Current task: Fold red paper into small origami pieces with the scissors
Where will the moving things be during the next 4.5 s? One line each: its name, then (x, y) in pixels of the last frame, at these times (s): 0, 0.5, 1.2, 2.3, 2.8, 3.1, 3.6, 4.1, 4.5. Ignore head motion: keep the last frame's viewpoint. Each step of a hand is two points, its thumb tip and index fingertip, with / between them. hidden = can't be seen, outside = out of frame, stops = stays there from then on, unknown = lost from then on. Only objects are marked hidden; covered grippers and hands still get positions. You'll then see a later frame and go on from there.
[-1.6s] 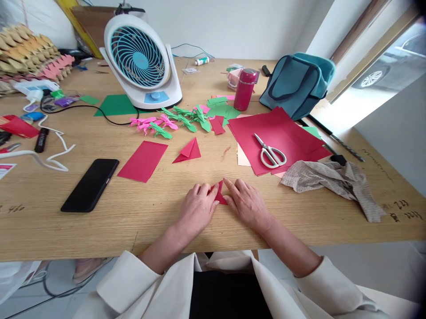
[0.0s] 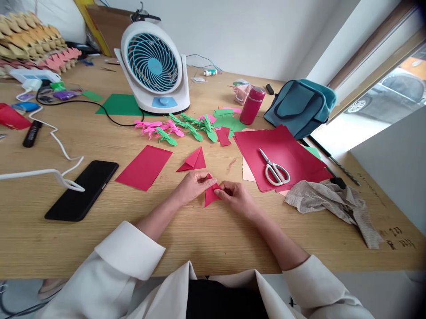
folded red paper triangle: (211, 192) (212, 193) (206, 184) (212, 186) (212, 185) (212, 184) (210, 187) (209, 191) (213, 194)
left hand: (218, 180)/(211, 188) (214, 174)/(206, 187) (202, 165)/(193, 178) (204, 166)/(208, 172) (206, 169)/(210, 173) (217, 180)/(212, 183) (211, 183)/(205, 189) (198, 198)/(210, 200) (204, 207)/(218, 193)
right hand: (215, 191)/(222, 198) (215, 193)/(224, 203) (228, 183)/(228, 194) (218, 191)/(225, 199) (219, 190)/(226, 198) (219, 190)/(225, 197) (231, 182)/(229, 180) (232, 184)/(229, 186) (237, 181)/(234, 184)

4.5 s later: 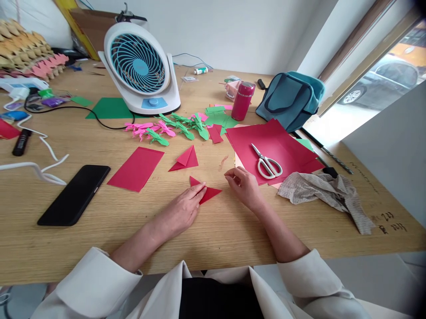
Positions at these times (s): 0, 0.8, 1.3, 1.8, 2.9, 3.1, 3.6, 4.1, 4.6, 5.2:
folded red paper triangle: (206, 191) (206, 192) (209, 192) (207, 196) (202, 179) (201, 179) (195, 177) (194, 179) (182, 172) (181, 172)
white-handled scissors: (266, 163) (266, 163) (266, 163) (266, 163) (266, 163) (266, 163) (262, 159) (265, 160) (219, 187) (215, 196)
left hand: (197, 204)/(210, 190) (208, 207)/(206, 186) (203, 197)/(206, 186) (206, 192)/(207, 189) (211, 177)/(209, 176) (210, 176)/(208, 176) (203, 174)/(198, 168) (201, 174)/(200, 170) (188, 164)/(189, 163) (187, 164)/(188, 165)
right hand: (228, 177)/(226, 180) (215, 192)/(212, 193) (212, 194)/(218, 188) (215, 192)/(216, 186) (212, 189)/(216, 192) (212, 189)/(218, 194) (256, 163)/(256, 161) (266, 165)/(271, 165) (214, 197)/(218, 199) (211, 208)/(216, 209)

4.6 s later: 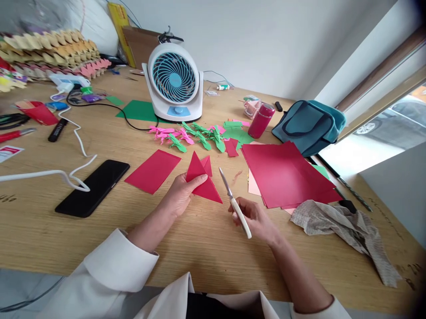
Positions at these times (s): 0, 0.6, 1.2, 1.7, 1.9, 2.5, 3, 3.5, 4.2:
folded red paper triangle: (202, 182) (201, 182) (201, 183) (201, 183) (201, 182) (200, 181) (204, 185) (220, 198) (227, 199)
white-handled scissors: (234, 203) (231, 213) (230, 212) (230, 211) (230, 211) (259, 182) (281, 185) (285, 190) (285, 190)
left hand: (209, 175)/(208, 174) (209, 175)/(207, 176) (211, 176)/(208, 175) (210, 176)/(208, 176) (210, 176)/(208, 175) (209, 175)/(207, 173) (214, 179)/(210, 177) (230, 199)/(225, 201) (230, 202)/(224, 206)
right hand: (229, 213)/(231, 215) (226, 224)/(229, 226) (224, 220)/(230, 227) (224, 220)/(231, 228) (225, 219)/(231, 227) (257, 192)/(260, 196) (282, 189)/(286, 189) (224, 205)/(225, 212) (233, 197)/(234, 205)

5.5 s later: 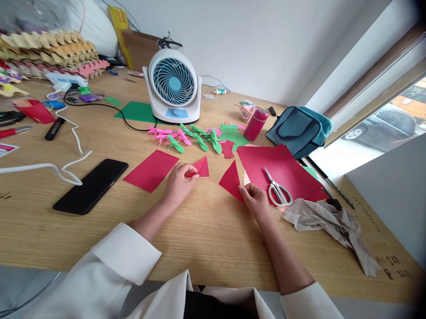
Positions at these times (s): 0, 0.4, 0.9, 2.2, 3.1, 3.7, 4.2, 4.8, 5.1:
folded red paper triangle: (200, 167) (201, 168) (204, 170) (233, 195) (235, 190) (219, 181) (222, 184) (222, 183) (219, 185)
left hand: (197, 175)/(196, 173) (197, 172)/(191, 168) (196, 172)/(194, 175) (218, 189)/(224, 190) (222, 194)/(218, 195) (215, 188)/(211, 193) (216, 189)/(211, 196) (216, 191)/(214, 192) (214, 191)/(214, 192)
right hand: (239, 186)/(246, 197) (244, 184)/(243, 184) (242, 186)/(238, 186) (239, 187)/(240, 181) (244, 184)/(226, 187) (218, 188)/(218, 187) (219, 190)/(220, 188) stops

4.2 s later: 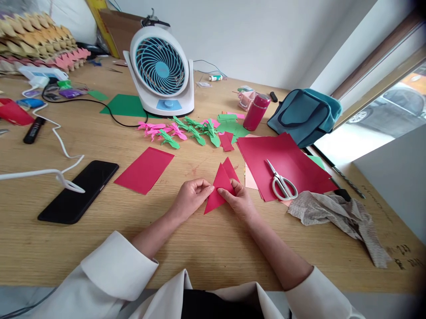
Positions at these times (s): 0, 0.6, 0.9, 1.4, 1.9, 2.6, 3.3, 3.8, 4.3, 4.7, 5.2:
folded red paper triangle: (219, 189) (222, 187) (219, 189) (214, 197) (214, 197) (214, 198) (218, 190) (214, 197) (216, 197) stops
left hand: (215, 188)/(210, 195) (215, 189)/(214, 191) (214, 190)/(213, 191) (213, 189)/(215, 189) (213, 187)/(214, 188) (217, 188)/(216, 190) (216, 189)/(214, 192) (216, 188)/(215, 191) (218, 188)/(219, 189) (222, 194)/(222, 186) (223, 195)/(223, 185)
right hand: (219, 188)/(220, 185) (219, 189)/(222, 187) (219, 190)/(221, 187) (221, 190)/(219, 189) (221, 192)/(217, 194) (223, 192)/(216, 200) (219, 191)/(219, 186) (221, 192)/(215, 192) (224, 191)/(217, 194) (226, 190)/(219, 192) (225, 190)/(219, 196)

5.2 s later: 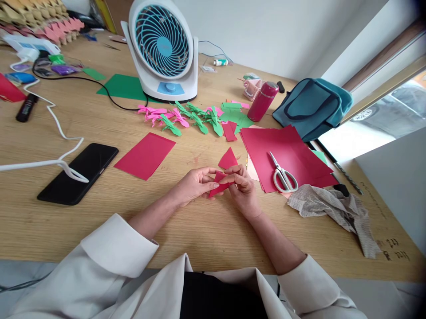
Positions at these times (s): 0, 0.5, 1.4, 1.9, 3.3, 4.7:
folded red paper triangle: (219, 183) (219, 183) (221, 182) (222, 182) (214, 168) (214, 166)
left hand: (226, 184)/(224, 175) (224, 185)/(224, 174) (224, 185)/(225, 173) (224, 185)/(225, 174) (217, 173)/(214, 159) (219, 176)/(210, 179)
right hand: (227, 179)/(220, 185) (229, 181)/(220, 187) (228, 179)/(225, 178) (228, 179)/(225, 177) (211, 186)/(213, 189) (215, 181)/(214, 187)

